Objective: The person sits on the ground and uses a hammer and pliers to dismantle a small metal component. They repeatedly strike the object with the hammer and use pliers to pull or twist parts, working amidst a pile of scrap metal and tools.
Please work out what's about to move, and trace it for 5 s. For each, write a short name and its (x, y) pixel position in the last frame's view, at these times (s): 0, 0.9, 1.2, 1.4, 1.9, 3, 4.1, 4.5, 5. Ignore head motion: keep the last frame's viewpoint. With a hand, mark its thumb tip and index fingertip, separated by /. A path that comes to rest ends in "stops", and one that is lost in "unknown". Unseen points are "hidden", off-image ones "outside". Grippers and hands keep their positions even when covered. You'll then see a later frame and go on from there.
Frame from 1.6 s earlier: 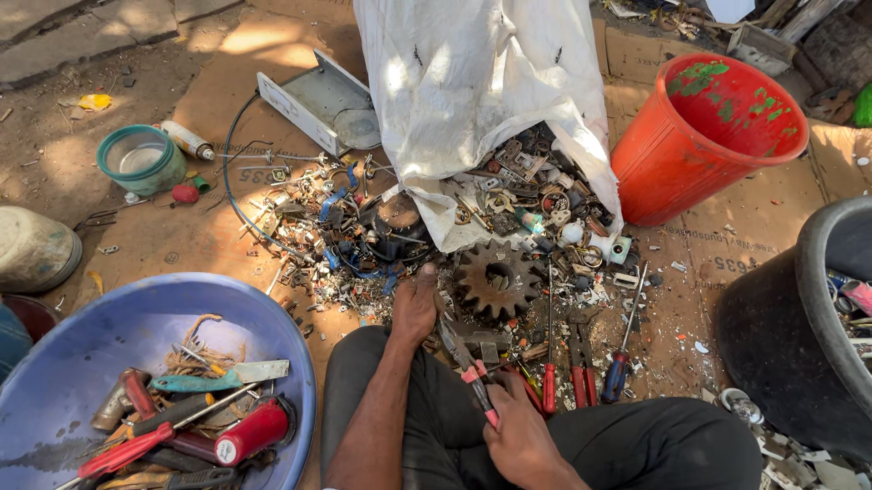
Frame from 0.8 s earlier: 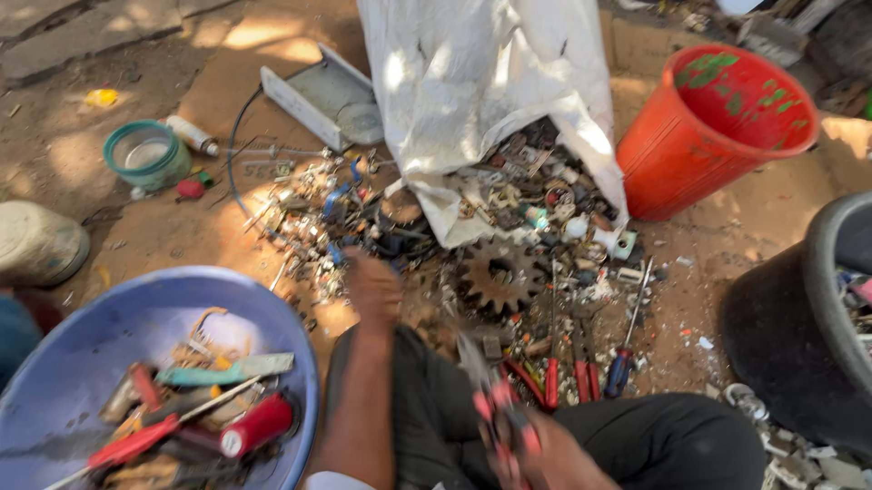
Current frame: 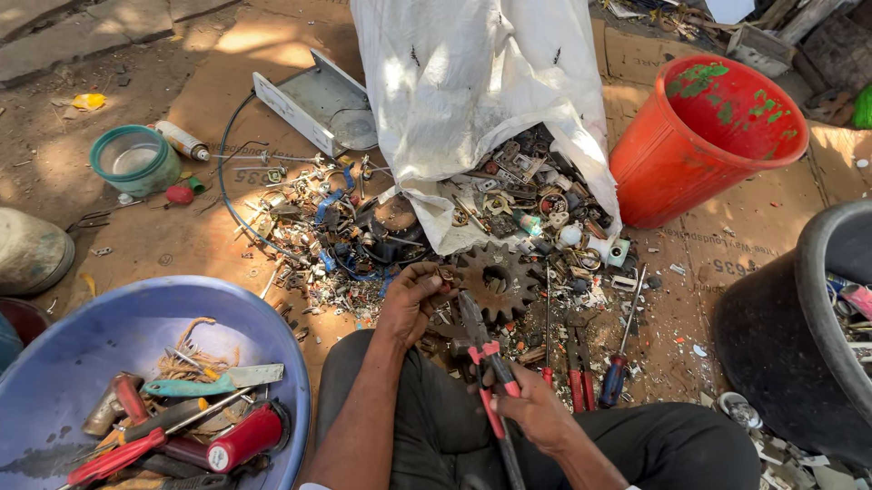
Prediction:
pliers with red and black handles: (485, 354) (484, 353) (490, 369) (491, 360) (485, 382) (540, 447) stops
small metal component with copper coil: (444, 280) (455, 285) (428, 265) (415, 262) (465, 311) (508, 394) (513, 395) (516, 400) (501, 398)
left hand: (436, 278)/(438, 264) (456, 293)/(457, 275) (416, 267)/(422, 252) (401, 263)/(410, 244) (463, 305)/(465, 288) (499, 375)/(508, 381) (510, 399)/(500, 365) (511, 401)/(502, 367) (490, 382)/(498, 371)
right hand: (496, 404)/(488, 385) (492, 402)/(476, 377) (510, 429)/(503, 404) (499, 407)/(492, 389) (494, 375)/(502, 353) (528, 420)/(530, 404) (529, 389)/(519, 380) (528, 406)/(521, 386) (520, 399)/(519, 389)

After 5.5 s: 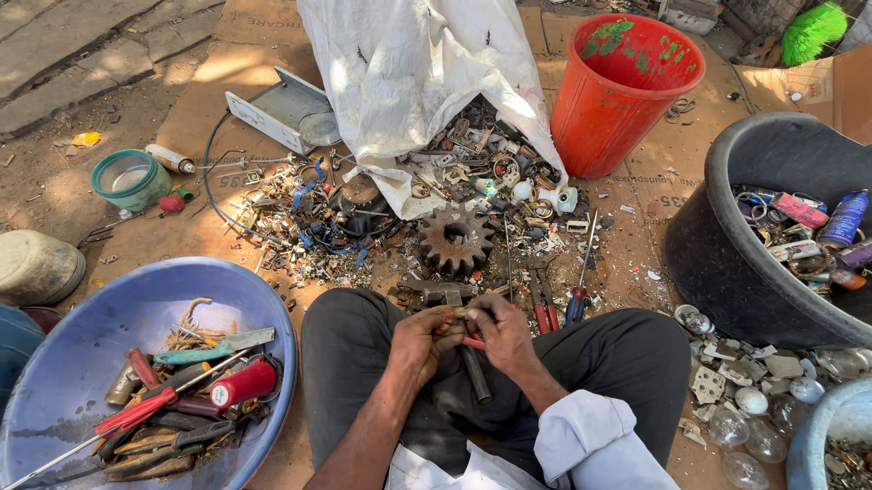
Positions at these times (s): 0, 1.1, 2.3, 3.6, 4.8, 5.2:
left hand: (441, 314)/(452, 308) (439, 321)/(455, 327) (454, 330)/(461, 312) (451, 328)/(450, 301) (441, 320)/(445, 311) (433, 310)/(437, 306)
right hand: (473, 312)/(473, 309) (458, 322)/(455, 318) (469, 310)/(461, 313) (458, 325)/(460, 321) (469, 316)/(469, 308) (470, 313)/(466, 315)

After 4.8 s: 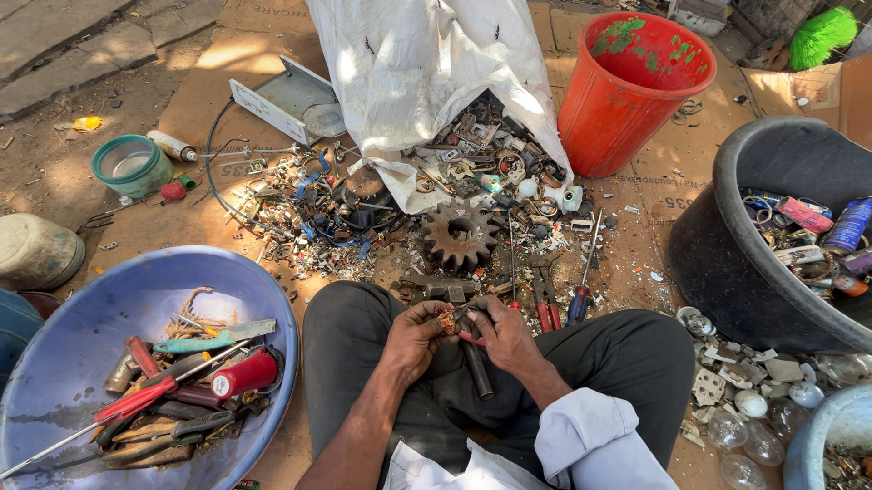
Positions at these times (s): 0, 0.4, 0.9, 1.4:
right hand: (472, 313)/(472, 306) (473, 311)/(469, 313) (494, 297)/(497, 272) (463, 324)/(459, 310)

